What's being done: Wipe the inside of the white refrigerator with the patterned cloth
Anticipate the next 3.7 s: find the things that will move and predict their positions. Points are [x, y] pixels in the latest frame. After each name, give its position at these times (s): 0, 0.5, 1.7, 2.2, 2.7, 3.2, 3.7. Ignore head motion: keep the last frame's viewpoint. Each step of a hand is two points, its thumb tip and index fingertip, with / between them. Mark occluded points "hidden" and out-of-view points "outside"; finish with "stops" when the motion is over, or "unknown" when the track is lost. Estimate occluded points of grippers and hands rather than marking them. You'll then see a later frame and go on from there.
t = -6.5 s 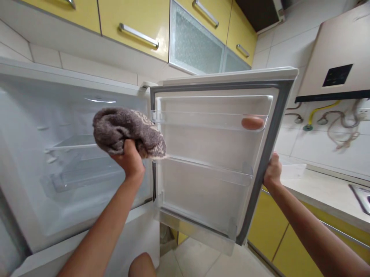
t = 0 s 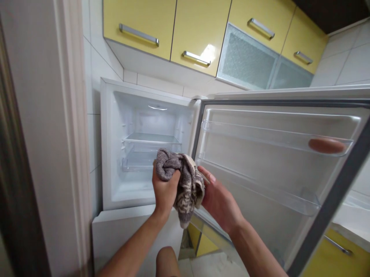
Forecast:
patterned grey and cream cloth: [183, 185] [196, 175] [223, 150] [369, 184] [306, 144] [211, 116] [217, 117]
white refrigerator door: [263, 181] [263, 181] [263, 181] [252, 179] stops
left hand: [178, 169]/[170, 162] [203, 209]/[177, 169] [197, 167]/[197, 155] [233, 174]/[236, 165] [234, 175]/[237, 168] stops
right hand: [209, 174]/[195, 167] [188, 180]/[194, 165] [232, 142]/[227, 139] outside [292, 161]/[325, 137] [209, 126]/[207, 106] [213, 112]/[216, 117]

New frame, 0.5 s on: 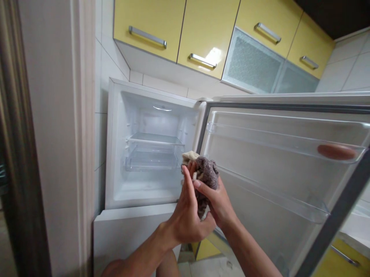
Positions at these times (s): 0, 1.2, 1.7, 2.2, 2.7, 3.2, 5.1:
patterned grey and cream cloth: [202, 177] [229, 152] outside [316, 149] [217, 118] [222, 119] [245, 60]
white refrigerator door: [269, 187] [269, 187] [256, 183] [252, 182] [250, 181] [254, 183] [251, 184]
left hand: [209, 211]/[185, 169] [201, 168]/[202, 156] [238, 176]/[241, 168] [239, 178]/[242, 171] [239, 178]/[242, 171] stops
right hand: [195, 181]/[199, 166] [237, 144]/[232, 141] outside [301, 166]/[337, 142] [215, 128]/[214, 108] [219, 114]/[222, 119] [258, 42]/[257, 40]

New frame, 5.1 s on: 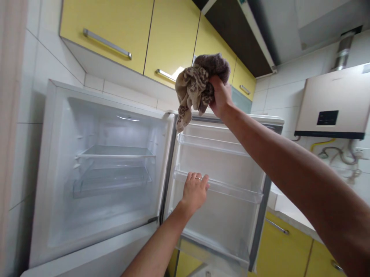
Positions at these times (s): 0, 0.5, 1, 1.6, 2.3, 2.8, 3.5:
patterned grey and cream cloth: [199, 85] [195, 110] [173, 161] [135, 217] [101, 238] [91, 246] [77, 237]
white refrigerator door: [219, 187] [225, 182] [226, 178] stops
left hand: [208, 185]/[207, 177] [208, 187]/[208, 174] [190, 231]/[192, 217] [105, 226]/[126, 205] [110, 246]/[99, 228] [76, 243]/[83, 232] [84, 251]/[90, 223]
right hand: [206, 74]/[206, 72] [203, 105]/[200, 96] [184, 154]/[182, 148] [144, 217]/[146, 201] [106, 228]/[109, 217] [102, 232]/[108, 228] [90, 219]/[91, 225]

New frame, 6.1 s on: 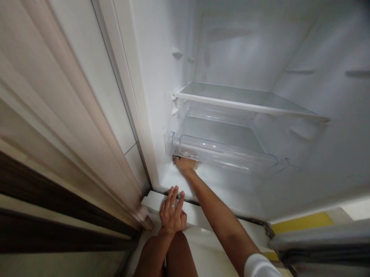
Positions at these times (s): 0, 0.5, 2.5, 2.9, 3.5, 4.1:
patterned grey and cream cloth: [183, 162] [182, 177] hidden hidden [178, 155] [198, 179]
right hand: [174, 158]/[179, 153] [180, 184]/[183, 171] unknown

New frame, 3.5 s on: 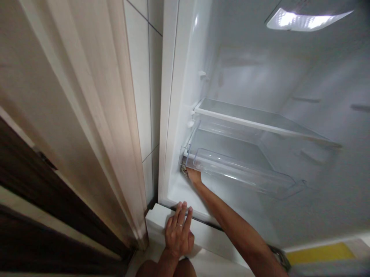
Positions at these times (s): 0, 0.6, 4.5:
patterned grey and cream cloth: [186, 165] [209, 193] hidden
right hand: [182, 161]/[183, 158] [215, 197]/[217, 185] unknown

